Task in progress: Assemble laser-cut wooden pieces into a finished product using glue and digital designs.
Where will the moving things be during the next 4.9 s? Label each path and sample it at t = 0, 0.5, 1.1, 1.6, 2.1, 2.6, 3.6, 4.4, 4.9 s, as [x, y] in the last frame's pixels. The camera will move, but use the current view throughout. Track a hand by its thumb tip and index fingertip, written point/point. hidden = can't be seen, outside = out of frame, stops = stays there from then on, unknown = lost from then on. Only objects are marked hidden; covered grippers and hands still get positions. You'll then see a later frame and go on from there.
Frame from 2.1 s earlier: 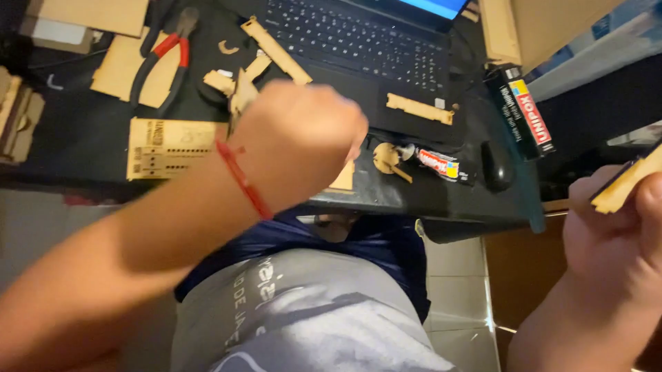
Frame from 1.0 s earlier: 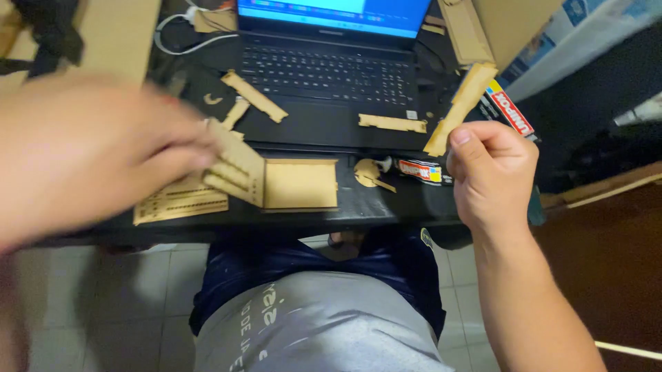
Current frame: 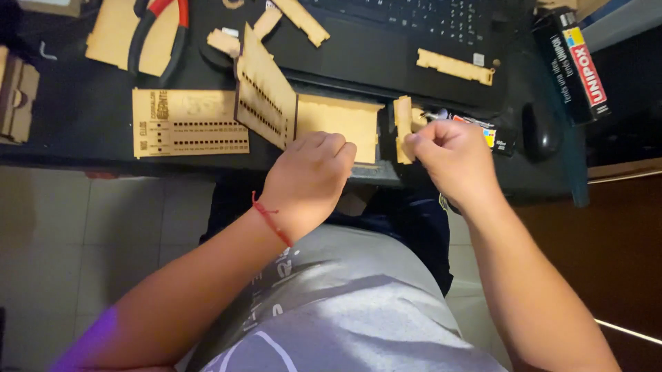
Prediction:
narrow notched wooden side strip: [403, 129] [384, 133] [385, 131] [391, 130] [392, 126] stops
wooden box with hinged lid: [316, 122] [318, 120] [321, 122] [325, 117] stops
left hand: [341, 164]/[342, 163] [338, 157]/[341, 167] [348, 156]/[349, 158] [356, 147]/[358, 147] [358, 150]/[362, 149] [355, 151]/[361, 149] [360, 153]/[367, 146] [359, 154]/[363, 150] [360, 155]/[363, 150]
right hand: [412, 140]/[414, 152] [389, 145]/[392, 157] [384, 147]/[394, 153] [395, 146]/[398, 154] [394, 141]/[405, 151] [394, 138]/[406, 149] [395, 138]/[417, 150] [401, 119]/[403, 128] [400, 115]/[400, 123]

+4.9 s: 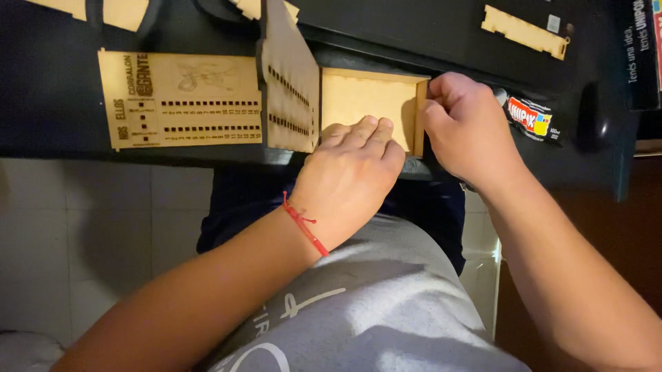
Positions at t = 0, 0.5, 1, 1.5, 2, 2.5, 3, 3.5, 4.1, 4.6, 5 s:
narrow notched wooden side strip: [420, 118] [420, 135] [408, 158] [408, 161] [411, 154] [417, 147] [385, 242] [360, 257] [349, 266] [355, 268] [362, 268]
wooden box with hinged lid: [345, 105] [345, 114] [335, 108] [334, 111] [324, 105] [322, 114] [272, 214] [258, 229] [253, 242] [260, 244] [267, 242]
round wooden disc with stick: [460, 99] [460, 99] [460, 99] [460, 99] [460, 99] [460, 99] [460, 99] [460, 99] [462, 133] [468, 155] [468, 155]
left hand: [383, 160]/[387, 154] [381, 176]/[381, 170] [376, 174]/[369, 175] [378, 178]/[376, 174] [376, 172]/[369, 166] [372, 187]/[382, 173] [332, 291]/[351, 273] [303, 310]/[327, 285] [293, 320]/[318, 295] [296, 323]/[324, 295] [303, 320]/[331, 294]
right hand: [434, 106]/[433, 116] [448, 115]/[430, 103] [422, 131]/[416, 122] [423, 128]/[419, 127] [501, 150]/[490, 157] [467, 204]/[487, 168] [386, 208]/[424, 150] [395, 226]/[437, 165] [404, 208]/[442, 151] [451, 224]/[481, 175] [436, 228]/[459, 182]

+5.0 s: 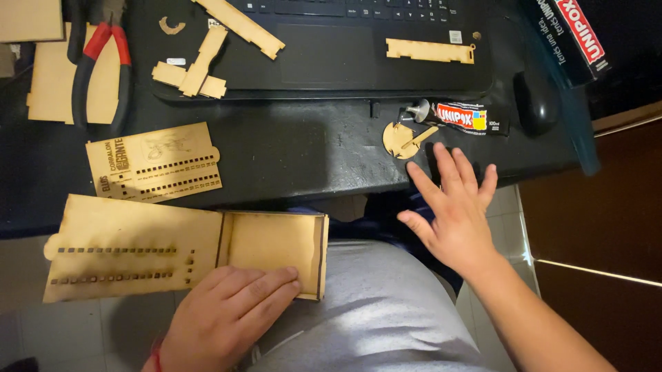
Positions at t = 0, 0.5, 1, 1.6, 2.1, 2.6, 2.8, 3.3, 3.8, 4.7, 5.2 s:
narrow notched wooden side strip: [323, 256] [321, 256] [320, 256] [325, 256] [323, 255] [386, 217] [366, 162] [340, 128] hidden hidden hidden
wooden box with hinged lid: [240, 250] [241, 250] [241, 250] [245, 250] [243, 250] [289, 194] [280, 148] [259, 135] [251, 139] stops
round wooden disc with stick: [400, 139] [401, 126] [423, 121] [395, 146] [397, 129] [396, 122] [394, 121] [384, 124] stops
Unipox glue tube: [461, 117] [461, 117] [461, 117] [461, 117] [461, 117] [461, 117] [461, 117] [461, 117] [461, 117] [440, 105] [437, 111]
left hand: [273, 310]/[298, 285] [270, 312]/[295, 286] [268, 311]/[294, 286] [274, 309]/[298, 286] [275, 305]/[298, 284] [337, 265]/[351, 252] [331, 203]/[343, 190] [359, 181]/[367, 164] [394, 192]/[373, 137] [381, 171]/[357, 143] [383, 170]/[355, 142]
right hand: [399, 214]/[410, 168] [379, 192]/[397, 152] [440, 133]/[445, 111] [410, 157]/[413, 162] [402, 155]/[399, 150] [410, 158]/[399, 143] [421, 151]/[402, 145] [390, 139]/[392, 126] [421, 132]/[404, 104] [424, 124]/[420, 102] [437, 124]/[426, 117]

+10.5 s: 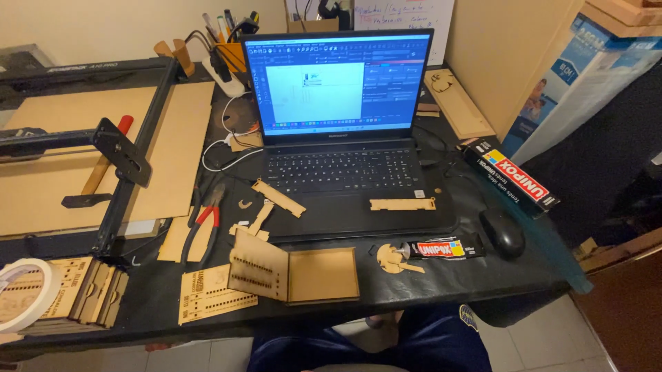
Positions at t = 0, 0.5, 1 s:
black computer mouse: [502, 231] [502, 231] [522, 222]

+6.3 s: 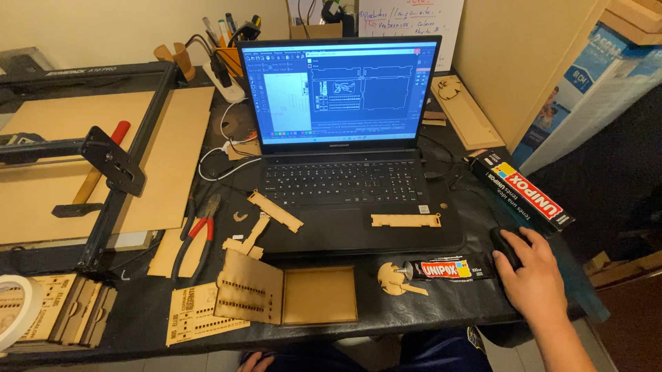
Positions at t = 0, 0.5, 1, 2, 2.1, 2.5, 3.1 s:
wooden box with hinged lid: [298, 295] [298, 295] [298, 295] [298, 295] [298, 295] [299, 255] [317, 253]
black computer mouse: [507, 248] [506, 250] [509, 250] [488, 224] stops
right hand: [499, 256]/[502, 234] [498, 258]/[502, 236] [503, 256]/[518, 236] outside outside [361, 278]/[360, 242] [363, 277]/[360, 235]

